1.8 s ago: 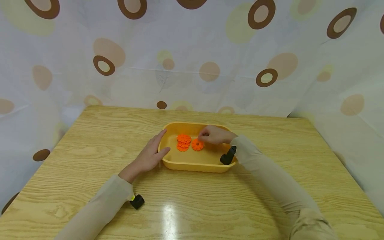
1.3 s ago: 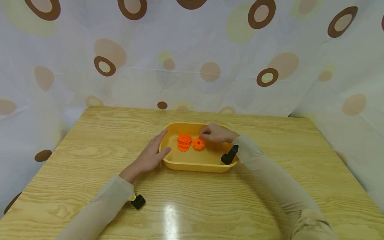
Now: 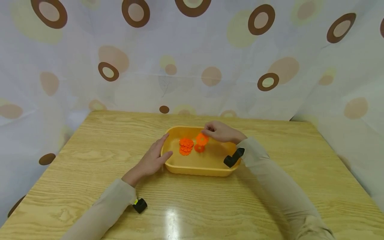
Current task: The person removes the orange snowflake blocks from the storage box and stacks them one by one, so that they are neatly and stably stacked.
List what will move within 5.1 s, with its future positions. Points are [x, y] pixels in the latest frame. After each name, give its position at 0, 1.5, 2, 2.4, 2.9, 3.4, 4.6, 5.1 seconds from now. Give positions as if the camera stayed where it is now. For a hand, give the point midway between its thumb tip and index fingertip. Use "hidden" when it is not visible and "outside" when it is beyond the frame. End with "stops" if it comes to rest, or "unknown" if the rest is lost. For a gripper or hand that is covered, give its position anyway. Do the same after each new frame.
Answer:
orange snowflake block: [202, 139] [232, 139] [245, 139] [250, 146] [250, 153] stops
right hand: [209, 134] [238, 135] [252, 137] [253, 143] [252, 147] [254, 148] [250, 142] [243, 136]

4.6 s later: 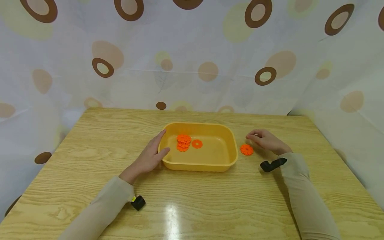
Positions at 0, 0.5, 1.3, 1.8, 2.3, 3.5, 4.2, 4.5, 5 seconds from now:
right hand: [248, 138] [241, 131] [225, 124] [215, 119] [206, 121] [200, 137] [200, 143] [201, 144] [203, 147]

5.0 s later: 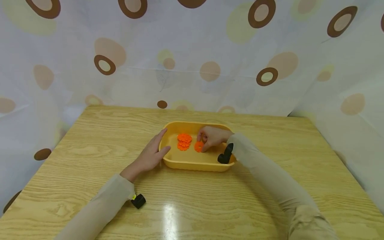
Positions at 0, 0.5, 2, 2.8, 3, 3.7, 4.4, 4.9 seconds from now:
orange snowflake block: [199, 147] [200, 151] [200, 140] [222, 132] [225, 133] [240, 137] [248, 143] [248, 148]
right hand: [204, 146] [206, 147] [207, 136] [230, 131] [234, 132] [248, 135] [256, 140] [254, 144]

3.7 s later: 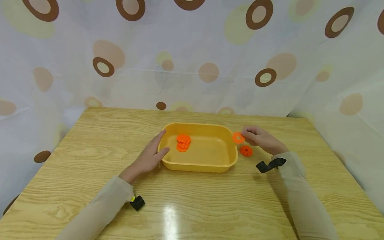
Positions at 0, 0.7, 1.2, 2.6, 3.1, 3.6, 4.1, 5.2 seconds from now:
orange snowflake block: [238, 138] [247, 144] [247, 149] stops
right hand: [247, 136] [254, 141] [253, 145] [248, 139] [246, 133] [235, 128] [224, 125] [197, 127]

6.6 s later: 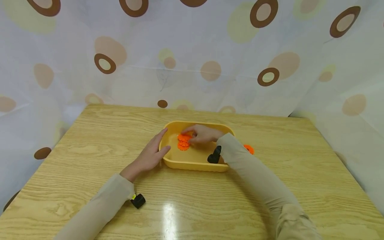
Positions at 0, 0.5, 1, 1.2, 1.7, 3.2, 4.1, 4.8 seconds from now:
orange snowflake block: [184, 137] [185, 139] [186, 139] [187, 138] [187, 136] [209, 127] [230, 132] [245, 133]
right hand: [189, 138] [189, 139] [189, 138] [189, 136] [189, 133] [213, 123] [238, 129] [251, 131]

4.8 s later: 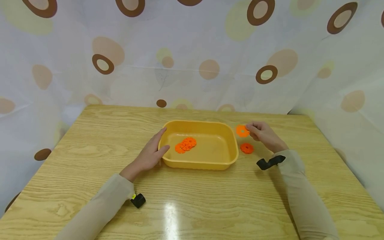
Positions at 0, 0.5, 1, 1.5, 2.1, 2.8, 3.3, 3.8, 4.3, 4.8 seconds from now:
orange snowflake block: [243, 131] [248, 142] [247, 147] [247, 148] [246, 148] [246, 148] [246, 148] [246, 148] [246, 148] hidden
right hand: [249, 129] [253, 138] [252, 142] [251, 141] [248, 136] [241, 130] [233, 125] [224, 122] [214, 121] [204, 122]

